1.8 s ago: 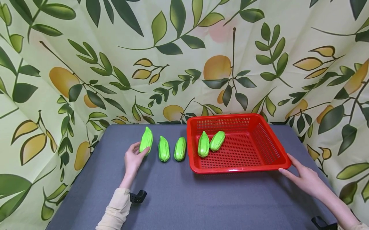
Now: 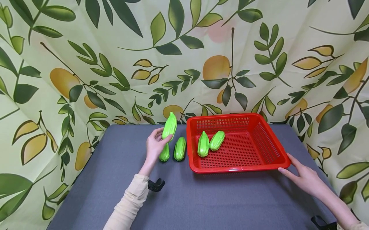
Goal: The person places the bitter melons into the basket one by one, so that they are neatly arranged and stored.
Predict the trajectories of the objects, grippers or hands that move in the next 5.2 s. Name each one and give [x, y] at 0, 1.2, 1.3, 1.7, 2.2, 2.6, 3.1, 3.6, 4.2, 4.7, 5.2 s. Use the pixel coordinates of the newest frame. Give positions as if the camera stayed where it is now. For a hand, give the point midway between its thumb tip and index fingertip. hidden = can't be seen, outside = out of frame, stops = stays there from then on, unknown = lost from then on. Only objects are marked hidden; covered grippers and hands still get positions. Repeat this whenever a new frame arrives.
green bitter melon: [170, 127] [200, 117] [201, 117] [209, 116] [216, 116] [224, 120] [230, 122] [233, 128] [233, 133] [233, 136] [233, 138]
left hand: [170, 132] [200, 122] [202, 122] [209, 121] [218, 120] [225, 123] [232, 126] [234, 132] [235, 136] [235, 139] [235, 142]

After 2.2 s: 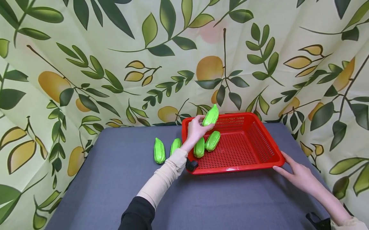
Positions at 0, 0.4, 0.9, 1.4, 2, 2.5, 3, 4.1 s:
green bitter melon: [211, 116] [219, 120] [225, 122] [228, 128] [228, 133] [228, 136] [228, 137] [227, 141]
left hand: [213, 121] [220, 124] [227, 126] [229, 131] [230, 135] [230, 139] [230, 142] [233, 132]

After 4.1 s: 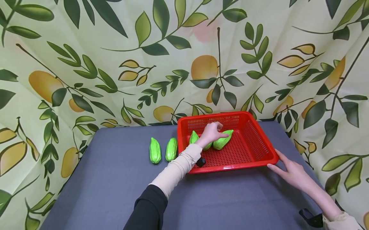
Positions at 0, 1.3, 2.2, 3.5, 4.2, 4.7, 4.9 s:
left hand: [228, 131] [200, 120] [166, 129] [153, 152] [156, 153] stops

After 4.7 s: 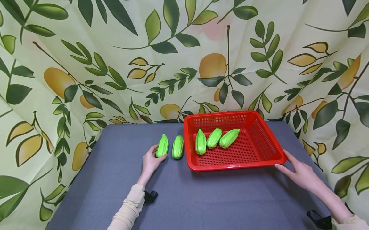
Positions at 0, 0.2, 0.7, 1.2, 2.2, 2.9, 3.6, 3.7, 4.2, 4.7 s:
green bitter melon: [163, 147] [163, 147] [162, 146] [160, 140] [172, 126] [185, 120] [195, 116] [196, 115] [202, 113] [210, 112]
left hand: [163, 151] [163, 151] [162, 151] [161, 145] [173, 131] [186, 125] [196, 121] [197, 120] [204, 117] [212, 115]

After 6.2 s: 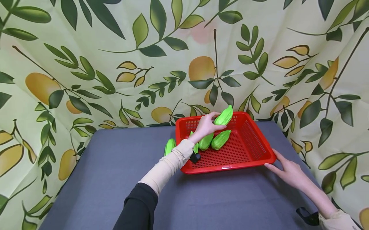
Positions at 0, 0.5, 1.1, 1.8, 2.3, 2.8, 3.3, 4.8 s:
green bitter melon: [224, 117] [227, 123] [232, 132] [235, 138] [235, 141] [233, 139] [232, 140] [225, 140]
left hand: [226, 120] [230, 126] [235, 135] [237, 141] [237, 144] [235, 142] [234, 143] [237, 131]

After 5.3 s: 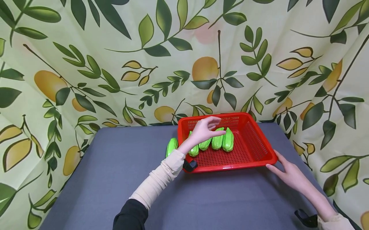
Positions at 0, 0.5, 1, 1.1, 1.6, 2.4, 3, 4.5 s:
left hand: [226, 126] [209, 130] [185, 131] [181, 131] [171, 134] [157, 140] [167, 145] [174, 151]

